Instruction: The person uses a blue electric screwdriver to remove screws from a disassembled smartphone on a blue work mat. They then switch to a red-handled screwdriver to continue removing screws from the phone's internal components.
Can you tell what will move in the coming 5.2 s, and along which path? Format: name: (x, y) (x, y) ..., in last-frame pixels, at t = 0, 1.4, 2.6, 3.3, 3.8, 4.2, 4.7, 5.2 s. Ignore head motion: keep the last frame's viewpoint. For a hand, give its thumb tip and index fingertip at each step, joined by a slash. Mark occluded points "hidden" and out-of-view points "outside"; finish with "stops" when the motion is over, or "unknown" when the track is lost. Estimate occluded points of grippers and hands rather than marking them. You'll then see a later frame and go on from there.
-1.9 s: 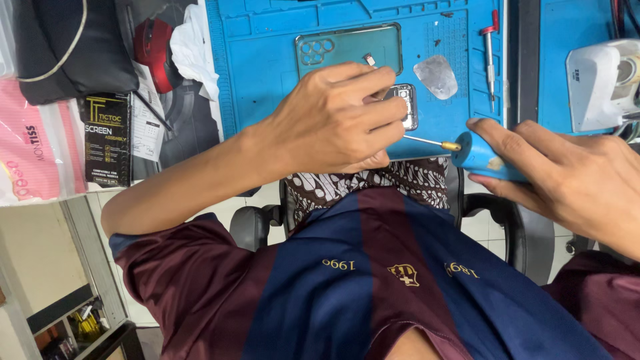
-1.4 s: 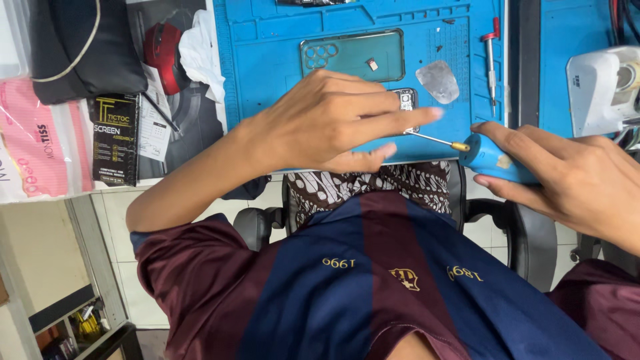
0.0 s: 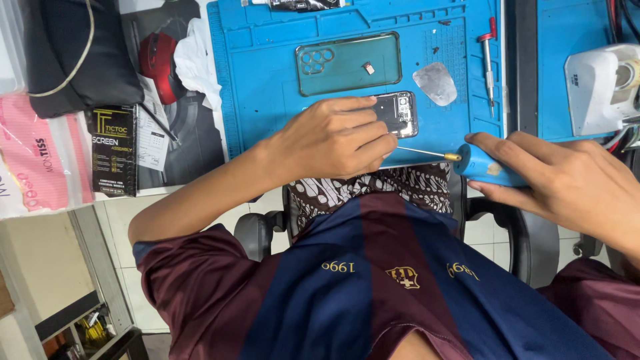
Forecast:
blue electric screwdriver: (484, 166) (524, 164) (542, 40) hidden hidden hidden (472, 76) (472, 76)
red-capped precision screwdriver: (488, 71) (488, 71) (488, 71) (488, 71) (463, 42) (440, 54) (412, 107) (458, 94)
disassembled smartphone body: (388, 114) (388, 114) (388, 114) (388, 114) (388, 114) (347, 127) (320, 126) (274, 151)
gray phone back cover: hidden hidden hidden hidden hidden hidden (402, 121) (409, 97)
left hand: (381, 149)/(382, 141) (400, 108)/(427, 99) (465, 28)/(471, 22) (404, 28)/outside (334, 163)/(316, 94) (332, 159)/(316, 89) (319, 149)/(311, 86) (268, 171)/(257, 115)
right hand: (478, 191)/(473, 135) (507, 182)/(519, 131) (519, 67)/(562, 2) (468, 61)/(490, 35) (481, 55)/(483, 48) (463, 50)/(459, 51) (407, 149)/(412, 104) (456, 126)/(463, 85)

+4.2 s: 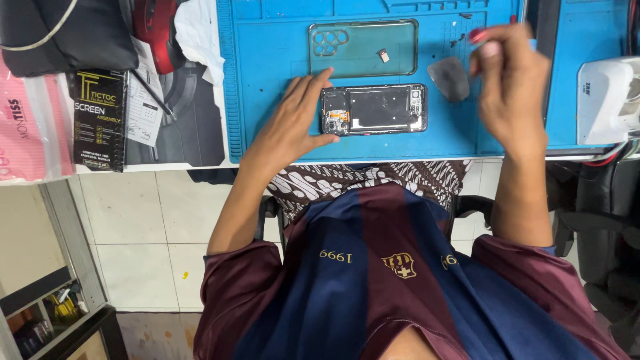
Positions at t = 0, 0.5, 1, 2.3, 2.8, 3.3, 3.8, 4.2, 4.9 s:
red-capped precision screwdriver: (477, 42) (435, 96) (489, 86) (417, 37) (389, 63) (366, 71) (361, 67) (361, 68) hidden
disassembled smartphone body: (373, 109) (356, 102) (307, 123) (375, 116) (376, 115) (370, 115) (372, 115) (372, 116) (369, 124)
gray phone back cover: hidden (412, 111) (425, 86) (361, 46) (360, 39) stops
left hand: (335, 144)/(329, 67) (329, 131)/(328, 63) (272, 150)/(265, 87) (340, 148)/(330, 91) (346, 147)/(333, 92) (346, 145)/(332, 93) (346, 151)/(334, 93) (338, 128)/(335, 91) (332, 104)/(338, 98)
right hand: (487, 43)/(482, 44) (413, 141)/(425, 94) (468, 120)/(483, 80) (397, 72)/(412, 32) (406, 68)/(411, 61) (373, 61)/(376, 62) (364, 59)/(370, 57) (354, 84)/(363, 62) (341, 98)/(330, 74)

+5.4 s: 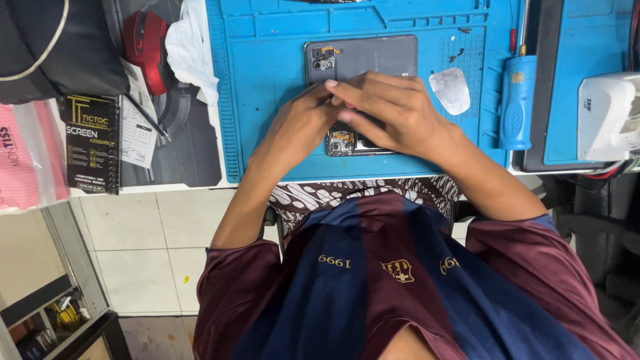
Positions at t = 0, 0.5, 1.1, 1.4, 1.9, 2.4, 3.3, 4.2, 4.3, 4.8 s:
right hand: (345, 112)/(329, 81) (346, 111)/(333, 89) (348, 116)/(333, 87) (362, 103)/(334, 90) (364, 99)/(340, 81) (353, 103)/(339, 84) (354, 92)/(343, 72) (359, 93)/(342, 69) (357, 94)/(342, 70) (355, 107)/(334, 96)

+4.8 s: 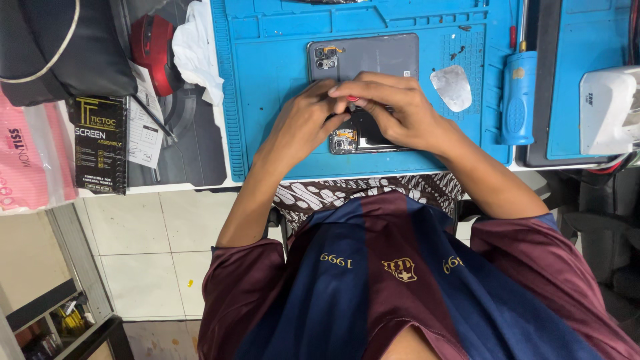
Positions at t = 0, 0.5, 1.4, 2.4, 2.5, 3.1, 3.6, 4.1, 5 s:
red-capped precision screwdriver: (352, 103) (353, 98) (356, 102) (366, 89) (370, 86) (416, 42) (360, 91) (358, 94) (333, 96)
left hand: (345, 118)/(341, 105) (345, 119)/(341, 102) (347, 119)/(347, 102) (349, 116)/(351, 106) (350, 116)/(351, 106) (366, 73)/(362, 68) (354, 71)/(351, 65) (356, 70)/(354, 64) (335, 23)/(332, 22)
right hand: (355, 105)/(334, 94) (357, 96)/(337, 88) (355, 104)/(340, 95) (363, 90)/(352, 69) (369, 84)/(358, 62) (417, 33)/(436, 11) (354, 88)/(350, 63) (347, 88)/(341, 62) (321, 96)/(301, 76)

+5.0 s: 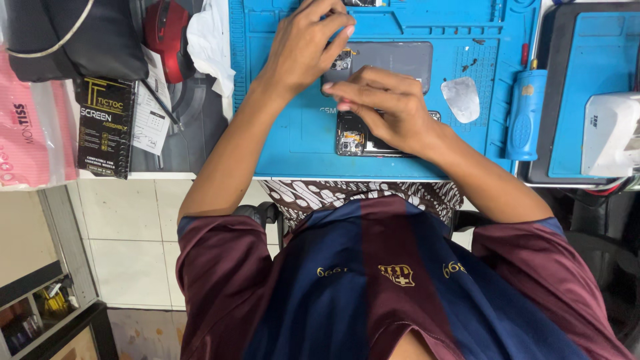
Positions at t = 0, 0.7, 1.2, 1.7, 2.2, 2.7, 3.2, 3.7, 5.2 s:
left hand: (350, 29)/(347, 28) (353, 29)/(350, 26) (354, 30)/(351, 25) (326, 34)/(322, 24) (346, 150)/(330, 109) (351, 167)/(333, 99) (359, 164)/(334, 103) (354, 165)/(334, 101) (358, 160)/(338, 102)
right hand: (331, 101)/(314, 80) (341, 106)/(321, 96) (344, 108)/(327, 96) (340, 115)/(329, 97) (341, 112)/(328, 87) (337, 114)/(330, 89) (338, 117)/(322, 99) (356, 121)/(329, 101) (349, 111)/(337, 84)

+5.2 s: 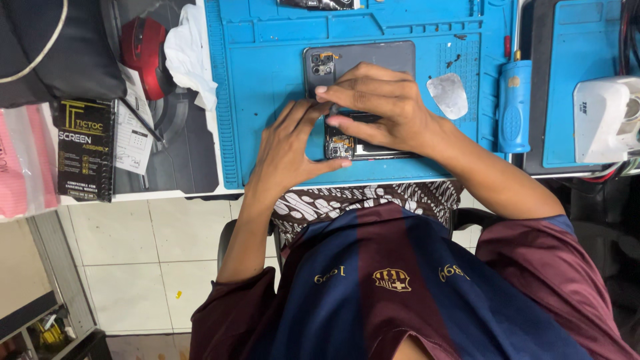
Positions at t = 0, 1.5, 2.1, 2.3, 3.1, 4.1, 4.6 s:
left hand: (349, 162)/(325, 106) (326, 124)/(324, 111) stops
right hand: (337, 114)/(322, 87) (333, 120)/(310, 104) (328, 116)/(313, 91) (338, 108)/(318, 88) (340, 108)/(320, 87) (336, 113)/(325, 94) (332, 111)/(320, 88)

